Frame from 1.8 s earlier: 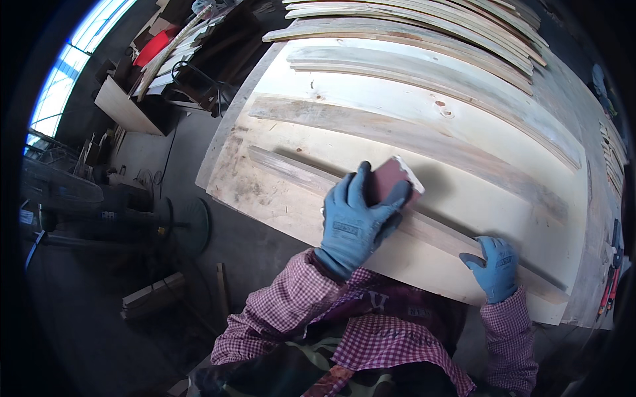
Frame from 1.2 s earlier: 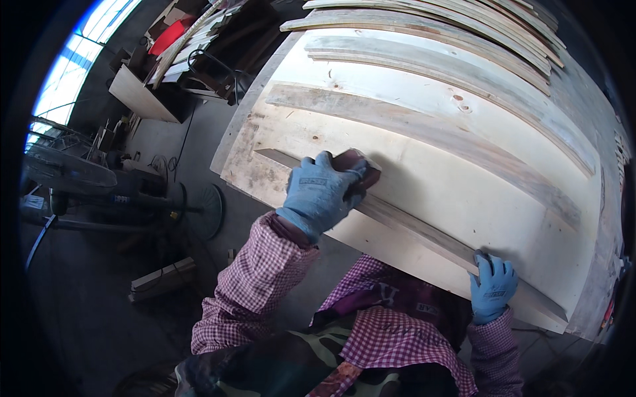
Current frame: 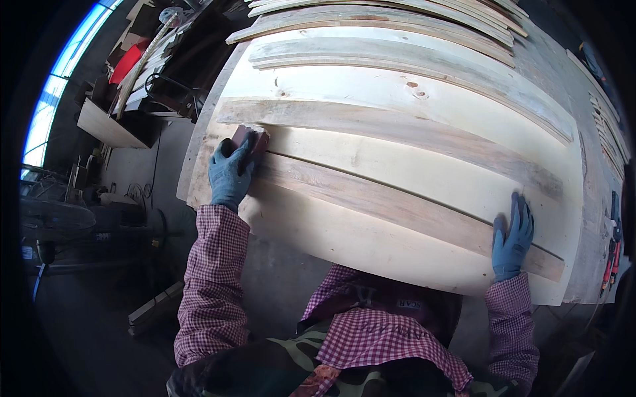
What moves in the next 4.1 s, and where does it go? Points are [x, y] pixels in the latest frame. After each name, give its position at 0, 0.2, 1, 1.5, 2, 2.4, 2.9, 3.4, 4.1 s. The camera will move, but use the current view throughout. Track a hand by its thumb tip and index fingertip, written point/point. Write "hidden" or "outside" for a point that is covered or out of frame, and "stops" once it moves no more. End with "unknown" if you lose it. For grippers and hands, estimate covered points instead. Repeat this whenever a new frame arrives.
dark red sanding block: [249, 143] [362, 169] [465, 207] [442, 202] [459, 187] [508, 201] [489, 197] [406, 175] [558, 239]
left hand: [254, 166]/[256, 138] [349, 197]/[369, 170] [461, 231]/[477, 195] [298, 160]/[289, 129] [285, 154]/[281, 126] [288, 157]/[284, 129] [283, 151]/[283, 126] [291, 153]/[291, 126] [277, 150]/[278, 127]
right hand: [500, 220]/[518, 196] [503, 206]/[519, 181] [509, 199]/[522, 176] [441, 238]/[453, 190] [451, 217]/[468, 187] [500, 227]/[516, 204] [480, 224]/[497, 198] [413, 206]/[417, 170] [541, 243]/[559, 239]

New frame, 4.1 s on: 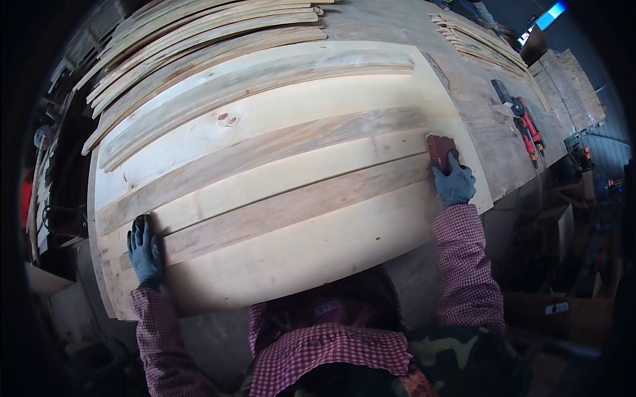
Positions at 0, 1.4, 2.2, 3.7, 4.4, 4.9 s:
dark red sanding block: [442, 155] [268, 205] [200, 215] [438, 160] [442, 152] [229, 218]
long pinkish wooden slat: [286, 206] [286, 206] [286, 206] [312, 226] [272, 223] [310, 201]
left hand: [152, 239]/[142, 219] [148, 241]/[140, 221] [182, 259]/[162, 222] [244, 285]/[216, 252] [222, 253]/[212, 229] [219, 242]/[201, 218]
right hand: [426, 169]/[443, 154] [293, 220]/[269, 199] [218, 235]/[199, 209] [427, 173]/[444, 156] [435, 165]/[449, 146] [252, 242]/[242, 197]

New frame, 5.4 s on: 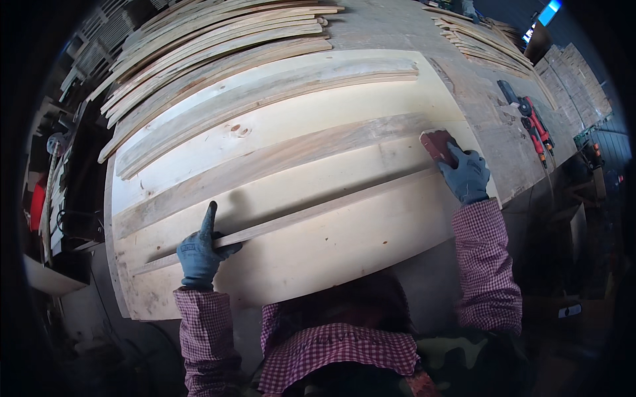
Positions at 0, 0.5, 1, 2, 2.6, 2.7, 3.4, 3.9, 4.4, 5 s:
dark red sanding block: [440, 149] [318, 192] [280, 203] [409, 157] [409, 156] [452, 144] [337, 201] [403, 164] [380, 161] [416, 175]
long pinkish wooden slat: [303, 213] [266, 231] [309, 209] [331, 204] [336, 193] [339, 191] [311, 204] stops
left hand: [237, 246]/[211, 201] [250, 246]/[200, 194] [240, 245]/[197, 194] [225, 244]/[196, 209] [227, 240]/[208, 225] [228, 238]/[210, 222] [249, 238]/[234, 205] [242, 237]/[231, 202] [221, 222]/[212, 189] [204, 246]/[202, 215]
right hand: [437, 165]/[449, 146] [329, 211]/[330, 177] [299, 231]/[297, 191] [417, 179]/[424, 156] [410, 178]/[426, 148] [441, 163]/[458, 144] [358, 216]/[345, 190] [401, 186]/[400, 156] [376, 183]/[378, 153] [417, 196]/[419, 161]

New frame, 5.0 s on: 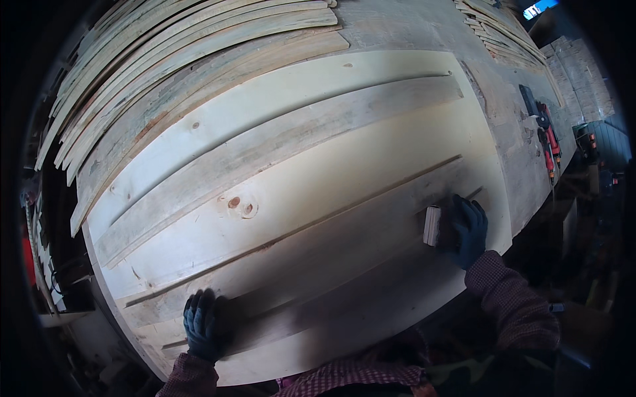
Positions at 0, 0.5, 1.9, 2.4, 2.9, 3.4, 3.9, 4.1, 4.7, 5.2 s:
dark red sanding block: [442, 226] [439, 228] [366, 252] [466, 208] [400, 227] [456, 202] [484, 184] [459, 194] [483, 194] [435, 225]
left hand: [230, 326]/[218, 301] [220, 319]/[214, 300] [212, 305]/[203, 288] [206, 299]/[194, 281] [182, 295]/[159, 285] [186, 294]/[163, 284] [186, 289]/[161, 279] [187, 291]/[162, 280] [187, 293]/[162, 283] [187, 297]/[162, 286]
right hand: [440, 244]/[449, 215] [438, 245]/[447, 221] [374, 260]/[394, 230] [443, 221]/[464, 201] [387, 248]/[406, 218] [436, 212]/[458, 195] [469, 189]/[484, 180] [437, 204]/[461, 188] [467, 203]/[482, 190] [422, 245]/[440, 220]

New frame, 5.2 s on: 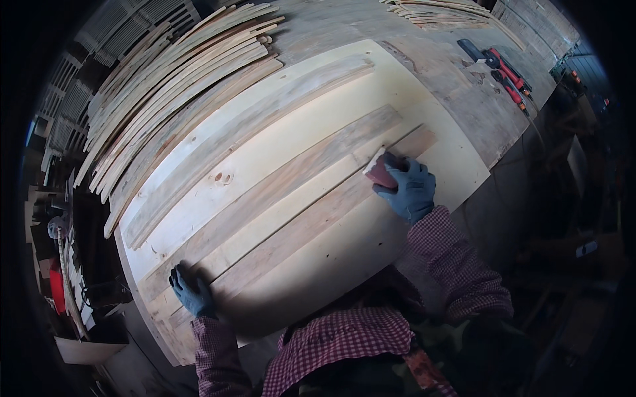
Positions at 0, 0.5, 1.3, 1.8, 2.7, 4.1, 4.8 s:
dark red sanding block: [385, 170] [297, 243] [262, 283] [420, 143] [423, 167] [423, 158] [433, 168]
long pinkish wooden slat: [301, 228] [301, 228] [301, 228] [301, 228] [306, 224] [281, 182] [277, 175]
left hand: [196, 278]/[176, 267] [198, 275]/[178, 266] [202, 274]/[180, 263] [195, 281]/[177, 269] [280, 269]/[244, 243] [243, 238]/[221, 205] [235, 232]/[211, 197]
right hand: [379, 190]/[388, 164] [306, 260]/[292, 232] [279, 290]/[253, 275] [420, 162]/[420, 138] [410, 179]/[428, 158] [407, 169]/[427, 149] [423, 184]/[441, 156]

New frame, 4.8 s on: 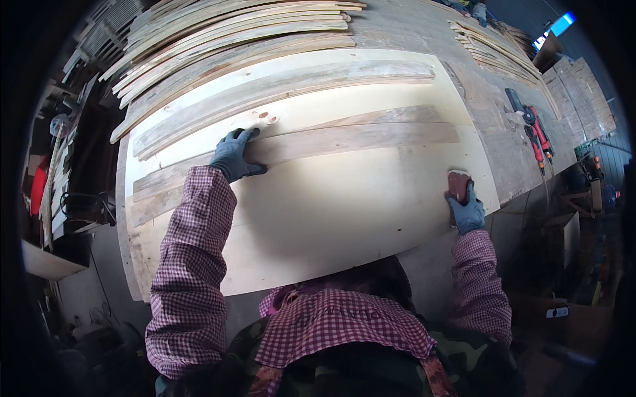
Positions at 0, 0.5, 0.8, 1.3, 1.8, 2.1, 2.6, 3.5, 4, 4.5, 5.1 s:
dark red sanding block: [458, 188] [243, 283] [202, 287] [301, 185] [478, 162] [438, 203] [441, 188] stops
long pinkish wooden slat: [303, 144] [294, 149] [294, 149] [294, 149] [294, 149] [303, 155] [307, 151] [287, 154] [284, 145] [291, 151] [286, 160]
long grey-streaked wooden slat: [318, 127] [318, 127] [318, 127] [318, 127] [318, 127] [318, 127] [318, 127] [308, 140] [302, 148] [317, 163] [289, 162]
left hand: [263, 172]/[252, 130] [150, 312]/[134, 308] [155, 327]/[139, 323] [203, 259]/[177, 247] [274, 195]/[260, 147] [272, 186]/[254, 134] [277, 181]/[257, 143] [275, 173]/[254, 142] [267, 160]/[262, 156] [280, 177]/[259, 145] [279, 184]/[258, 147]
right hand: [446, 198]/[468, 181] [269, 296]/[244, 281] [220, 298]/[200, 288] [303, 213]/[299, 184] [468, 173]/[481, 162] [439, 218]/[448, 195] [441, 202]/[453, 180] [438, 208]/[451, 187] [439, 205]/[452, 184] stops

